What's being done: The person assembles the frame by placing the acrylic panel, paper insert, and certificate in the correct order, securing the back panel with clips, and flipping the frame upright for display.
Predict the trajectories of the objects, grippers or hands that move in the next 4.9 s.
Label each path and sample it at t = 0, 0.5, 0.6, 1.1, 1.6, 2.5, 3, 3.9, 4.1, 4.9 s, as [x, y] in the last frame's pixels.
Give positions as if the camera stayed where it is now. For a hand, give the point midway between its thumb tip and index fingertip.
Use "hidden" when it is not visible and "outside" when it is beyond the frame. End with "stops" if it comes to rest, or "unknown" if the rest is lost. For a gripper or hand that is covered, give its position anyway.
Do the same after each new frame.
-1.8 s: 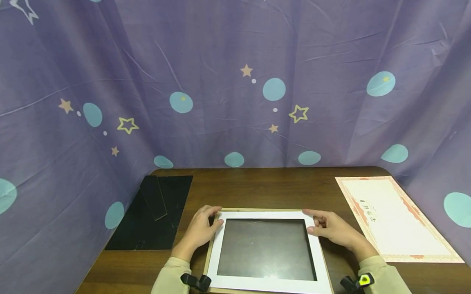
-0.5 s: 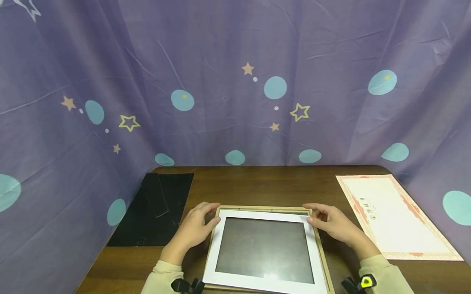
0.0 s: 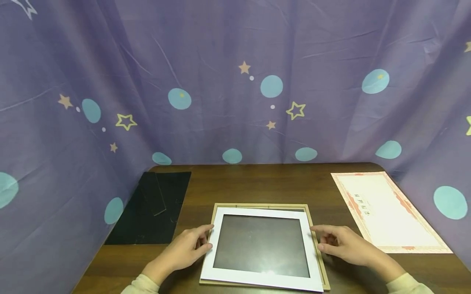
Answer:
white mat border insert: [261, 245] [263, 245] [263, 245] [265, 245] [266, 246] [265, 244] [264, 242] [262, 233] stops
wooden picture frame: [263, 244] [263, 244] [263, 244] [263, 244] [263, 244] [263, 244] [264, 244] [262, 234] stops
left hand: [208, 236] [207, 243] [208, 244] [210, 243] [213, 247] [220, 250] [221, 250] [220, 239] stops
right hand: [308, 238] [305, 241] [305, 241] [303, 240] [303, 240] [300, 243] [299, 242] [296, 231] [296, 231] unknown

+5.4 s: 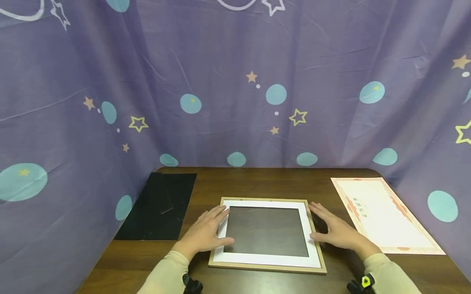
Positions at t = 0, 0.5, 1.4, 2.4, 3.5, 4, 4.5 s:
red-bordered certificate: [380, 213] [380, 213] [349, 210] [345, 210] [343, 210] [340, 206] [332, 209]
left hand: [226, 225] [238, 228] [310, 242] [334, 252] [332, 238] [326, 221] [317, 224]
right hand: [305, 220] [356, 221] [338, 213] [355, 219] [353, 220] unknown

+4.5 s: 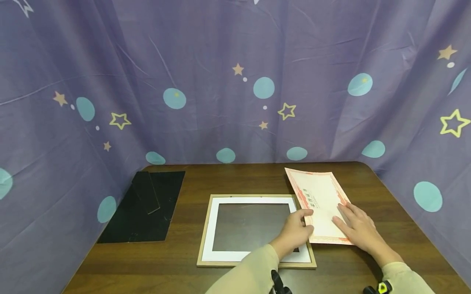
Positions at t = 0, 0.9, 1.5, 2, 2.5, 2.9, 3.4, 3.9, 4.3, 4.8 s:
red-bordered certificate: [322, 204] [283, 200] [266, 199] [266, 198] [248, 206] [260, 211] [273, 210] [275, 211] [270, 214] [276, 191]
left hand: [307, 220] [252, 204] [232, 190] [229, 190] [209, 181] [224, 182] [242, 189] [257, 198] [258, 200] [223, 181]
right hand: [331, 211] [263, 219] [250, 218] [256, 211] [282, 194] [258, 207] [247, 215] [261, 200] [269, 198] [298, 181]

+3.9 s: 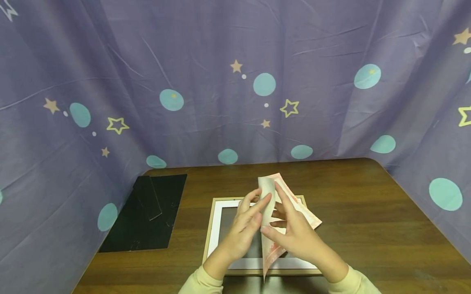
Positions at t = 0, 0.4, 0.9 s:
red-bordered certificate: [280, 217] [274, 221] [281, 196]
left hand: [260, 203] [261, 206] [224, 186]
right hand: [264, 205] [273, 203] [303, 185]

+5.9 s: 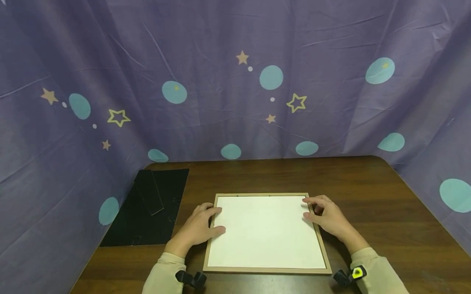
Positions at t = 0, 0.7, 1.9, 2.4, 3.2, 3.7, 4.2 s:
left hand: [218, 219] [226, 230] [223, 242] stops
right hand: [297, 209] [291, 220] [300, 240] [301, 240] [301, 240] [301, 240] [300, 236]

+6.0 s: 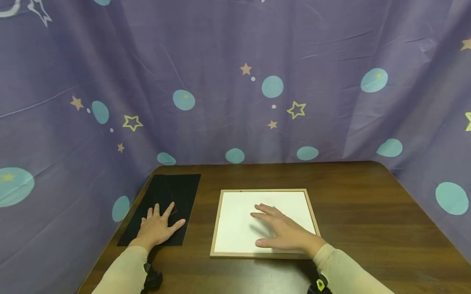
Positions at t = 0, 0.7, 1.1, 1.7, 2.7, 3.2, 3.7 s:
black back panel with stand: [165, 208] [173, 216] [173, 216] [174, 216] [175, 207] [178, 192] [216, 179]
left hand: [173, 212] [165, 222] [155, 224] [152, 221] [151, 199] [151, 187] [183, 180]
right hand: [248, 228] [189, 246] [187, 245] [187, 246] [188, 240] [195, 228] [245, 199]

